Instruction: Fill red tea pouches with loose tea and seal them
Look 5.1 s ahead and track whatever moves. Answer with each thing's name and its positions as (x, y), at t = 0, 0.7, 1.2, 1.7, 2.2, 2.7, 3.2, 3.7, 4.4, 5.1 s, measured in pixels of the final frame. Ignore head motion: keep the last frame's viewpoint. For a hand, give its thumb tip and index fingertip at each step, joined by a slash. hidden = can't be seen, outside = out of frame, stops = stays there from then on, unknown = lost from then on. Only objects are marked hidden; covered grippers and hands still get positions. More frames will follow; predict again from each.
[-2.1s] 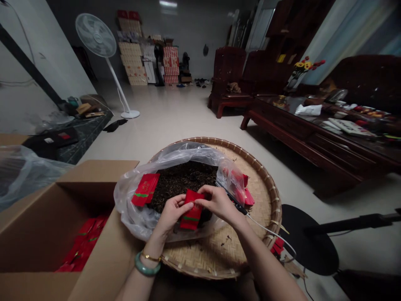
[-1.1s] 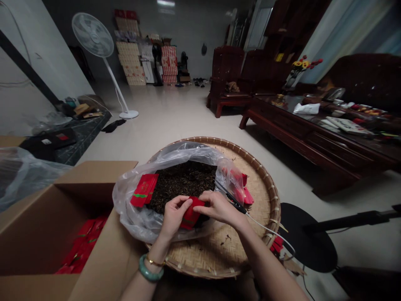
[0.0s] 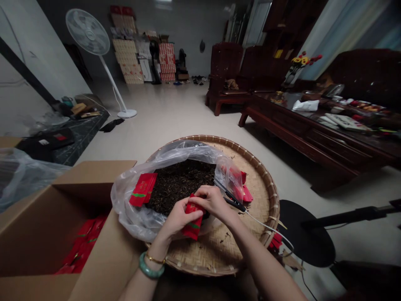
red tea pouch with green stripe: (193, 219) (192, 207) (193, 213) (199, 215) (199, 214) (199, 214) (205, 181) (208, 180) (187, 181) (204, 181)
left hand: (204, 214)/(201, 205) (202, 213)/(198, 202) (200, 217)/(201, 200) (195, 222)/(200, 216) (202, 243)/(201, 242) (193, 209)/(191, 212) (199, 179)/(198, 187) (193, 182)/(196, 185) (182, 181)/(184, 182) (182, 178)/(185, 183)
right hand: (190, 198)/(192, 202) (205, 195)/(200, 196) (198, 216)/(194, 212) (205, 215)/(196, 217) (208, 214)/(201, 215) (207, 203)/(208, 193) (218, 183)/(209, 174) (224, 168)/(212, 171) (186, 188)/(184, 176) (222, 169)/(208, 172)

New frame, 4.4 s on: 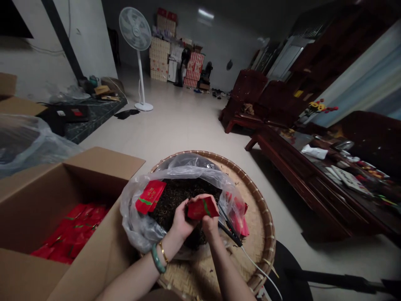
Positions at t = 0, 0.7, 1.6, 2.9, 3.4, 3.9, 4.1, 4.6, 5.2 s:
red tea pouch with green stripe: (203, 208) (212, 207) (194, 211) hidden hidden hidden hidden (196, 194) hidden
left hand: (191, 199)/(193, 201) (193, 198)/(194, 203) (187, 202)/(190, 201) (186, 175)/(192, 183) (185, 179)/(195, 185) (186, 179)/(195, 182) (186, 180)/(195, 182) (188, 178)/(191, 170) (184, 173)/(190, 169)
right hand: (204, 218)/(199, 200) (232, 201)/(217, 199) (193, 211)/(191, 205) (190, 209)/(190, 210) (192, 209)/(191, 210) (191, 209)/(190, 208) (191, 209)/(191, 207) (190, 206)/(191, 206) (189, 205)/(190, 205)

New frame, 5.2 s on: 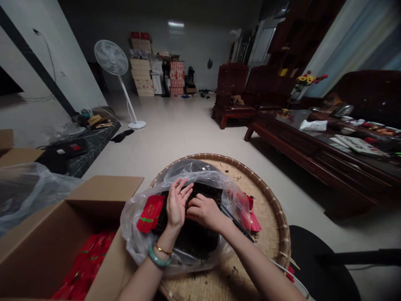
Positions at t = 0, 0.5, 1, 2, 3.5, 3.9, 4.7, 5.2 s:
red tea pouch with green stripe: hidden hidden (192, 217) (191, 231) (192, 235) (192, 232) (198, 235) (197, 237)
black handheld heat sealer: (239, 227) (239, 227) (239, 227) (239, 227) (239, 227) (235, 226) (214, 227) (213, 221)
left hand: (173, 185)/(180, 179) (184, 208)/(183, 193) (197, 225)/(197, 217) (194, 215)/(195, 217) (197, 222)/(198, 213) (202, 227)/(200, 224) (208, 242)/(207, 236) (208, 244)/(203, 241)
right hand: (186, 215)/(188, 214) (190, 211)/(190, 211) (193, 220)/(192, 212) (197, 213)/(198, 216) (197, 220)/(198, 221) (214, 220)/(216, 206) (212, 239)/(205, 220) (209, 227)/(205, 218)

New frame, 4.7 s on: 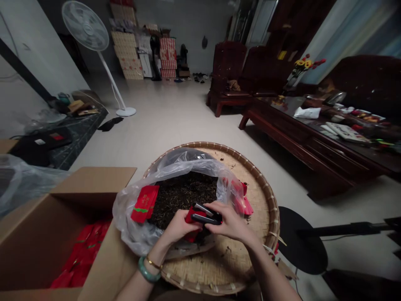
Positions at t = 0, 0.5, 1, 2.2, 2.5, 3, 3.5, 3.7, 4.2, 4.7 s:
red tea pouch with green stripe: (193, 222) (192, 224) (193, 224) (189, 217) (191, 224) (194, 221) (113, 210) hidden hidden hidden
red tea pouch with green stripe: (145, 203) (145, 203) (145, 203) (145, 203) (145, 203) (145, 203) (145, 203) (148, 197) (149, 201) (180, 215)
black handheld heat sealer: (210, 216) (208, 210) (206, 208) (224, 208) (231, 213) stops
left hand: (204, 229)/(203, 223) (203, 230)/(199, 228) (204, 230)/(198, 227) (195, 210)/(195, 205) (196, 206)/(196, 210) (190, 200)/(195, 204) unknown
right hand: (207, 226)/(200, 209) (205, 215)/(200, 207) (203, 212)/(198, 205) (216, 204)/(217, 194) (197, 208)/(198, 216) (195, 215)/(197, 211) (184, 207)/(184, 185) (197, 200)/(192, 196) (198, 204)/(194, 202) (188, 206)/(183, 193)

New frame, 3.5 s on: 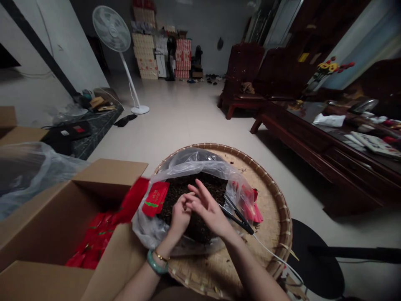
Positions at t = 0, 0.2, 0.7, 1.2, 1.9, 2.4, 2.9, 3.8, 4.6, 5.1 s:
red tea pouch with green stripe: (155, 198) (160, 192) (160, 196) (191, 214) (196, 212) (200, 205) (208, 206) (204, 207) (200, 207) (189, 197)
right hand: (196, 206)/(197, 184) (209, 201)/(203, 196) (209, 205)/(204, 203) (199, 206)/(195, 192) (207, 204)/(203, 204) (213, 203)/(212, 206) (211, 207)/(207, 206) (209, 203)/(200, 212) (221, 196)/(210, 202) (199, 225)/(192, 201)

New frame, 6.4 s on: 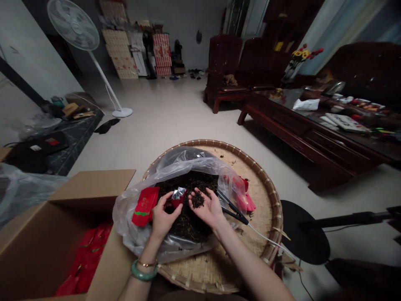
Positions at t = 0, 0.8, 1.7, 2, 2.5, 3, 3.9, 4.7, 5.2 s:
red tea pouch with green stripe: (177, 199) (191, 202) (187, 210) (188, 212) (191, 212) (187, 209) (198, 215) (197, 214) (193, 220)
left hand: (180, 203)/(174, 192) (191, 209)/(189, 195) (191, 209)/(186, 195) (192, 211)/(188, 198) (192, 212)/(187, 198) (192, 213)/(190, 200) (196, 231)/(195, 233) (197, 228)/(196, 217) (198, 214)/(198, 211)
right hand: (204, 190)/(197, 190) (216, 181)/(206, 179) (213, 190)/(204, 185) (190, 212)/(186, 200) (190, 216)/(187, 201) (191, 211)/(187, 211) (199, 199)/(206, 207) (200, 202)/(211, 212) (195, 212)/(201, 214)

